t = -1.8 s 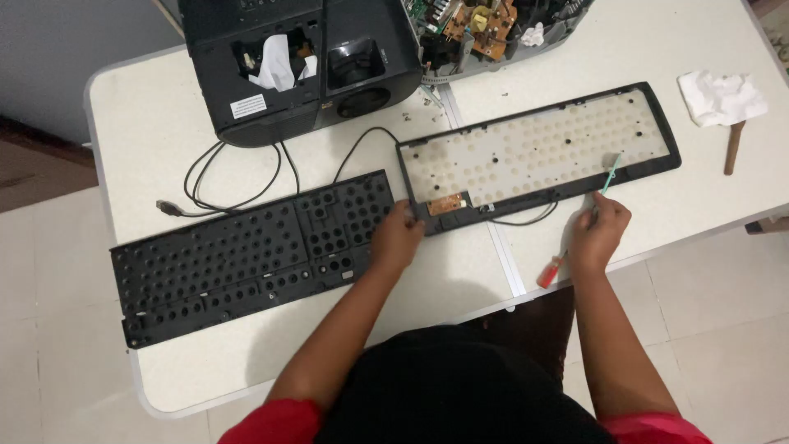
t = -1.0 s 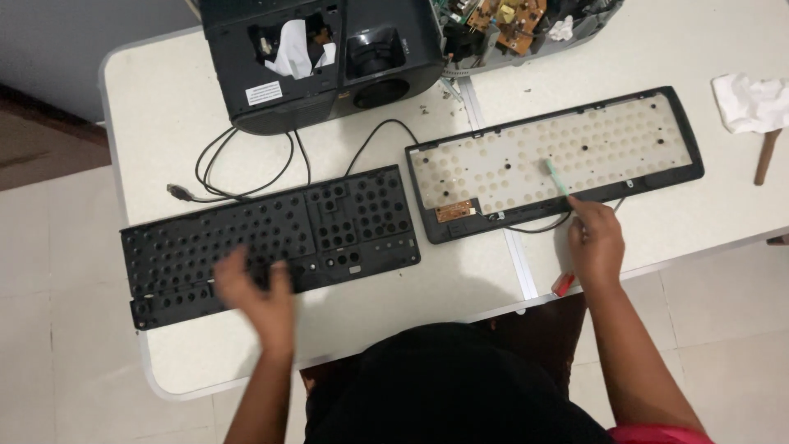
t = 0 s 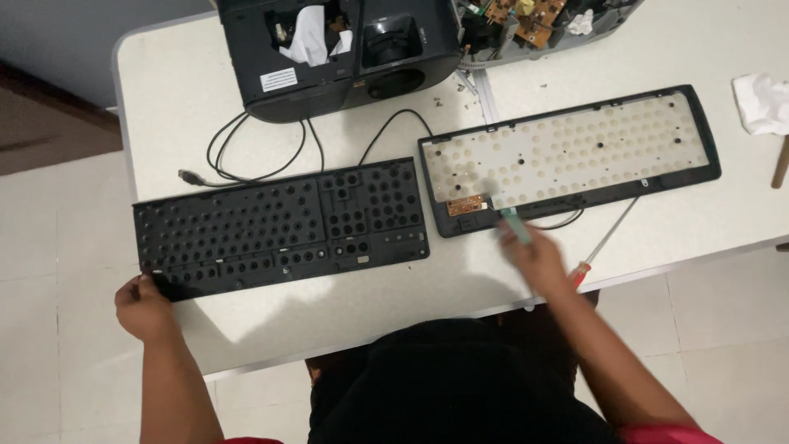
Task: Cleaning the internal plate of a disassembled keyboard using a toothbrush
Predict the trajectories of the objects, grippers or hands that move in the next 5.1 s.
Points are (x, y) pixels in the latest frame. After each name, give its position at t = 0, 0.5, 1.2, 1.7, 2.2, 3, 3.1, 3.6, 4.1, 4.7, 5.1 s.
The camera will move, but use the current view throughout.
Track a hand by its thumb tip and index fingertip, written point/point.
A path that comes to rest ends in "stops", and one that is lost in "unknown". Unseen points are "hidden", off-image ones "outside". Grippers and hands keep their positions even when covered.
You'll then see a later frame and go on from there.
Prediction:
mint green toothbrush: (518, 229) (428, 235) (566, 88) (585, 30) (654, 81) (659, 235) (699, 228) (729, 166) (600, 178) (531, 214) (508, 212)
keyboard base with white membrane: (568, 158) (568, 158) (568, 158) (568, 158) (568, 158) (535, 151) (540, 150) (558, 157) (557, 163) (562, 159) (559, 155)
black keyboard top panel: (284, 228) (273, 237) (315, 114) (371, 21) (400, 7) stops
red-handled screwdriver: (599, 248) (599, 248) (599, 248) (599, 248) (599, 248) (602, 224) (638, 219) (718, 164) (711, 162) stops
left hand: (142, 278)/(142, 280) (120, 283)/(122, 286) (100, 177)/(121, 173) (172, 51)/(193, 81) (247, 145)/(256, 145) (437, 203)/(433, 200) (436, 203)/(433, 201) (432, 209)/(419, 219) (418, 214)/(405, 226) (436, 210)/(421, 214) (428, 212)/(414, 188)
right hand: (507, 244)/(503, 226) (431, 256)/(430, 232) (525, 134)/(526, 109) (554, 47)/(557, 24) (621, 112)/(622, 91) (618, 250)/(629, 230) (647, 242)/(661, 221) (715, 194)/(719, 180) (632, 186)/(617, 180) (543, 235)/(537, 211) (519, 239)/(517, 214)

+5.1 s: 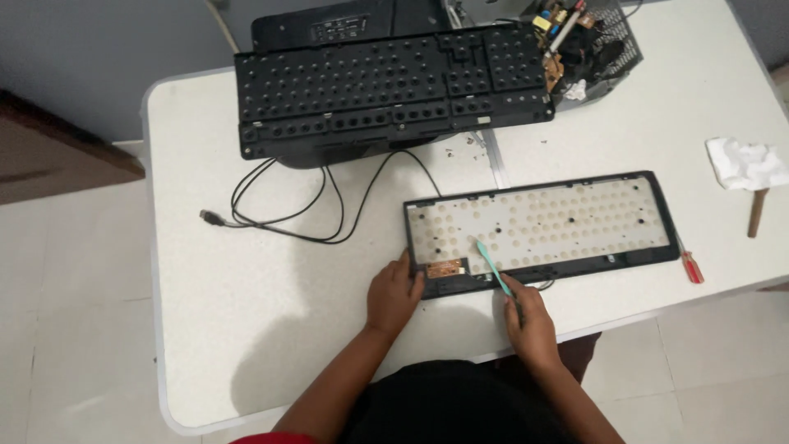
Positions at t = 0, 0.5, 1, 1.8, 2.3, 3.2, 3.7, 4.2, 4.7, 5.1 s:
mint green toothbrush: (497, 274) (552, 264) (551, 265) (553, 262) (556, 261) (482, 247) (497, 266) (478, 263) (479, 263) (489, 253)
keyboard base with white membrane: (540, 231) (538, 236) (542, 235) (541, 247) (536, 244) stops
left hand: (420, 274)/(406, 250) (399, 233)/(397, 212) (402, 234)/(399, 214) (407, 256)/(396, 229) (423, 273)/(400, 228) (425, 275)/(401, 226) (416, 269)/(418, 256) (434, 317)/(435, 279) (436, 268)/(432, 241) (433, 279)/(398, 224)
right hand: (508, 301)/(505, 277) (551, 286)/(557, 266) (551, 286)/(557, 268) (553, 288)/(556, 269) (555, 286)/(561, 268) (492, 268)/(488, 254) (496, 284)/(498, 273) (473, 280)/(480, 273) (476, 278)/(481, 268) (496, 277)/(493, 257)

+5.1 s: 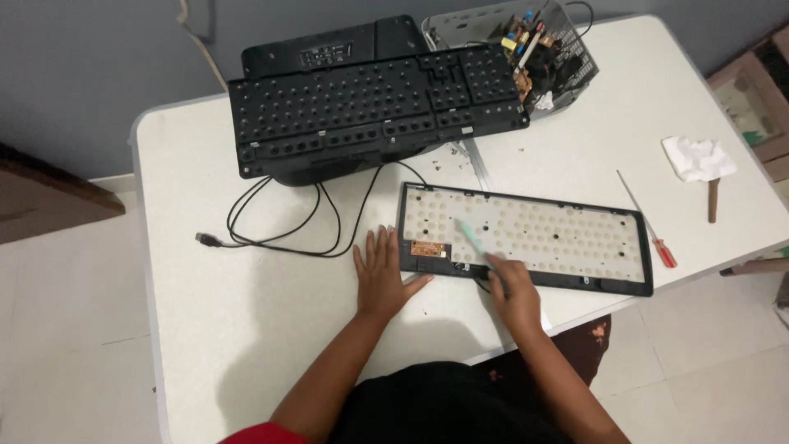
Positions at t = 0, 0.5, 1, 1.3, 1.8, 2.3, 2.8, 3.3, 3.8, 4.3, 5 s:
mint green toothbrush: (482, 253) (467, 262) (473, 263) (497, 277) (499, 274) (488, 241) (449, 243) (472, 228) (502, 223) (537, 254) (506, 276)
left hand: (432, 281)/(394, 230) (429, 277)/(413, 235) stops
right hand: (491, 275)/(487, 256) (482, 283)/(476, 270) (487, 283)/(482, 267) (514, 303)/(506, 287) (517, 298)/(509, 280) (501, 262)/(496, 246) (462, 260)/(455, 246) (487, 250)/(478, 235) (517, 242)/(515, 229) (550, 281)/(544, 262) (523, 305)/(514, 283)

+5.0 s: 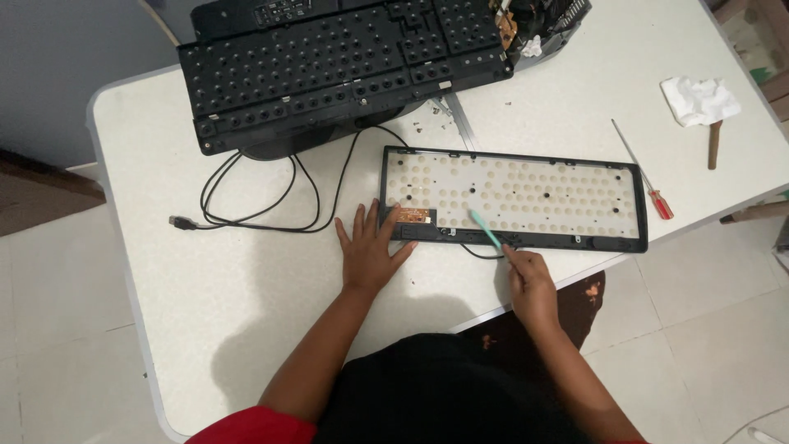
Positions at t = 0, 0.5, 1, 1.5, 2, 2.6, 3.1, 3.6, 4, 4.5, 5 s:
mint green toothbrush: (496, 241) (484, 235) (482, 228) (480, 233) (508, 236) (523, 234) (511, 230) (484, 227) (513, 207) (508, 200) (469, 197)
right hand: (514, 269)/(504, 248) (504, 259)/(493, 240) (500, 249)/(489, 233) (501, 256)/(488, 241) (525, 266)/(513, 244) (542, 264)/(532, 240) (529, 261)/(518, 237) (506, 253)/(492, 234) (528, 236)/(520, 214) (525, 229)/(515, 211) (491, 224)/(477, 208)

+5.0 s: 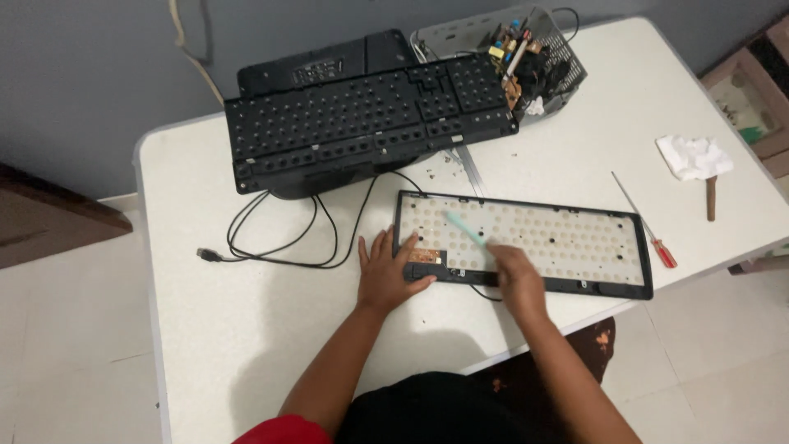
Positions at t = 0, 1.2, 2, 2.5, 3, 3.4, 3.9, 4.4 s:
mint green toothbrush: (477, 239) (475, 250) (473, 268) (499, 277) (540, 290) (598, 271) (689, 194) (626, 164)
white cloth: (693, 157) (693, 157) (693, 157) (693, 157) (693, 157) (693, 157) (695, 156) (574, 135)
right hand: (498, 266)/(485, 250) (495, 276)/(483, 260) (500, 294)/(484, 275) (523, 302)/(509, 285) (559, 319)/(550, 299) (604, 302)/(605, 278) (685, 213)/(691, 202) (621, 178)/(615, 175)

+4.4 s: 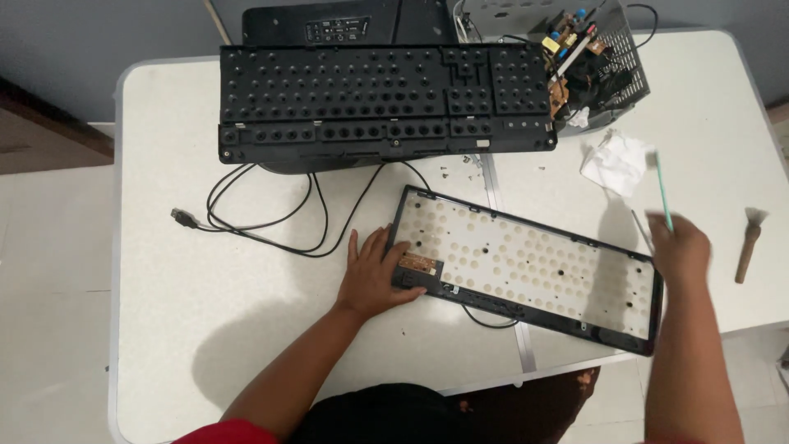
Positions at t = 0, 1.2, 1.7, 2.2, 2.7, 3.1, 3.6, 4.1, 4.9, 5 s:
mint green toothbrush: (666, 206) (545, 230) (574, 278) (393, 342) (493, 302) (475, 295) (489, 300) (459, 284) (442, 253) (443, 250)
white cloth: (616, 163) (519, 238) (559, 279) (382, 347) (397, 336) stops
left hand: (423, 292)/(407, 245) (422, 290)/(408, 244) (424, 288)/(408, 244) (423, 289)/(407, 244) (422, 291)/(405, 243) (424, 289)/(406, 243) (424, 290)/(415, 241) (425, 291)/(409, 237) (425, 291)/(399, 224) (426, 292)/(403, 228)
right hand: (655, 221)/(648, 215) (543, 249)/(549, 235) (571, 294)/(578, 283) (397, 358)/(393, 333) (513, 320)/(512, 310) (496, 316)/(494, 305) (500, 325)/(503, 310) (476, 307)/(474, 294) (459, 272)/(455, 260) (461, 269)/(456, 258)

